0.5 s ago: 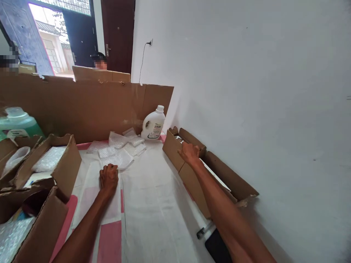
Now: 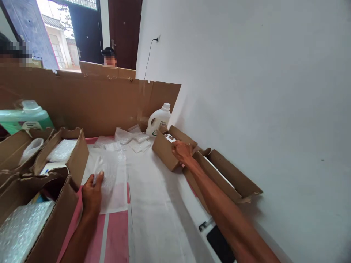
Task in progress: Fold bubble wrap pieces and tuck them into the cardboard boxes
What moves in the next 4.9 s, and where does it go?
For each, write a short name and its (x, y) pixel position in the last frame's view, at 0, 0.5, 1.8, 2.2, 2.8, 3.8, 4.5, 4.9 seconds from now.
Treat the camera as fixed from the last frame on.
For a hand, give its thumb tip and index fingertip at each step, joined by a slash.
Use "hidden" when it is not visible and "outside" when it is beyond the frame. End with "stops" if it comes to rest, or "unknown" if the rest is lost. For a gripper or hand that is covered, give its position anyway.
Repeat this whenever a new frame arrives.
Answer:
small cardboard box with printed white carton: (173, 148) (122, 169) stops
clear bubble wrap sheet: (91, 218) outside hidden hidden hidden outside outside outside
right hand: (168, 146)/(170, 141) (135, 175)/(130, 179) outside outside (136, 254)/(132, 258) outside/(94, 236) outside outside

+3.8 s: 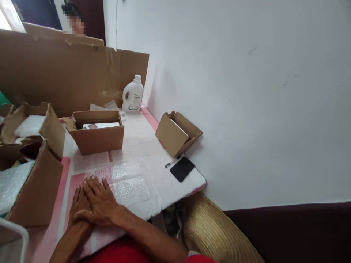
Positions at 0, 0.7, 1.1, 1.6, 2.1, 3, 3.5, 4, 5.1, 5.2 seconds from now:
clear bubble wrap sheet: (118, 186) (115, 200) (116, 212) (117, 203) (117, 201) (115, 199) (115, 198) (114, 197) (117, 196) (118, 196)
left hand: (98, 199)/(98, 182) (99, 243)/(97, 208) (69, 253)/(89, 228) (83, 235)/(87, 227) (89, 211)/(87, 207) (111, 225)/(118, 208) (111, 225)/(118, 209) (113, 221)/(119, 206) (94, 220)/(86, 207) (93, 212)/(86, 204)
right hand: (73, 214)/(84, 182) (142, 232)/(138, 192) (154, 215)/(143, 206) (152, 200)/(150, 203) (147, 190)/(150, 199) (145, 183)/(150, 192) (139, 207)/(140, 195) (125, 213)/(122, 210) (117, 227)/(116, 217) (117, 227)/(116, 217)

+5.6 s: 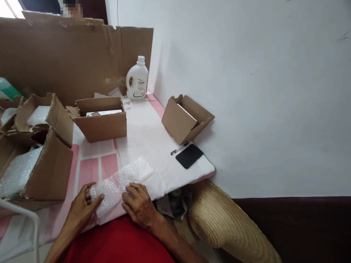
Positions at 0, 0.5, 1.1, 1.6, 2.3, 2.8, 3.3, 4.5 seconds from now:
clear bubble wrap sheet: (121, 185) (121, 185) (121, 184) (136, 172) (134, 175) (139, 172) (138, 173) (92, 121)
left hand: (104, 193)/(97, 185) (105, 194)/(95, 206) (108, 198)/(103, 205) (135, 178)/(130, 184) (122, 178)/(115, 174) (130, 176)/(123, 171) (137, 187)/(142, 174) (91, 141)/(100, 139)
right hand: (123, 206)/(121, 196) (125, 205)/(122, 196) (126, 205)/(122, 195) (128, 205)/(122, 195) (136, 194)/(133, 183) (137, 188)/(135, 183) (147, 175)/(148, 172) (112, 118)/(118, 123)

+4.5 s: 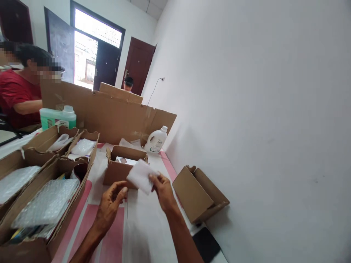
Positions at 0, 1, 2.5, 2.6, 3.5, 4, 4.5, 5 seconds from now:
small cardboard box with printed white carton: (125, 167) (125, 167) (115, 161) (111, 157) (101, 153) stops
cardboard box with flat white carton: (197, 194) (197, 194) (197, 194) (197, 194) (197, 194) (197, 194) (201, 190) (190, 183)
clear bubble wrap sheet: (142, 176) (108, 145) stops
clear bubble wrap sheet: hidden hidden hidden hidden (124, 150) (127, 150) (128, 149) (129, 162)
left hand: (126, 189)/(128, 187) (110, 172)/(104, 167) (124, 200)/(109, 184) (122, 191)/(110, 177) (120, 194)/(111, 178) (119, 196)/(115, 184) (133, 154)/(130, 148) (131, 156)/(128, 157)
right hand: (148, 173)/(148, 178) (154, 153)/(151, 153) (129, 144)/(118, 148) (125, 141)/(115, 144) (117, 157)/(117, 155) (140, 159)/(140, 156) (189, 180)/(191, 177) (182, 177)/(181, 177)

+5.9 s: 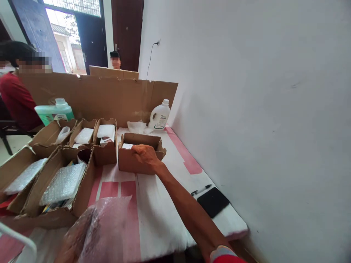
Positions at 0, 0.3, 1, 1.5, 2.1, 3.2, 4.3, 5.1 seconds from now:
clear bubble wrap sheet: (117, 192) (105, 229) (123, 229) (133, 217) (134, 217) (133, 216) stops
right hand: (134, 154)/(132, 155) (131, 150)/(129, 148) (144, 215)/(142, 218) (154, 201)/(157, 192) (141, 215)/(148, 191) (159, 226)/(157, 225) (151, 231)/(150, 216) (152, 229)/(152, 210)

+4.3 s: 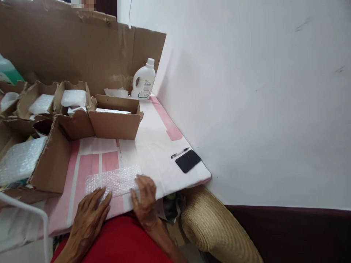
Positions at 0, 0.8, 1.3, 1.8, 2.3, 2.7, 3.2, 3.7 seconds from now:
clear bubble wrap sheet: (113, 181) (113, 181) (124, 185) (123, 186) (121, 185) (121, 184) (126, 177) (123, 176)
left hand: (105, 205)/(112, 194) (90, 206)/(99, 197) (113, 213)/(116, 197) (110, 205)/(113, 201) (113, 205)/(113, 192) (113, 199)/(118, 194) (119, 189)/(123, 174) (117, 185)/(122, 175)
right hand: (132, 191)/(131, 180) (135, 188)/(134, 175) (128, 204)/(121, 203) (136, 200)/(133, 204) (135, 199)/(135, 193) (132, 199)/(129, 195) (130, 175)/(131, 166) (129, 181)/(127, 181)

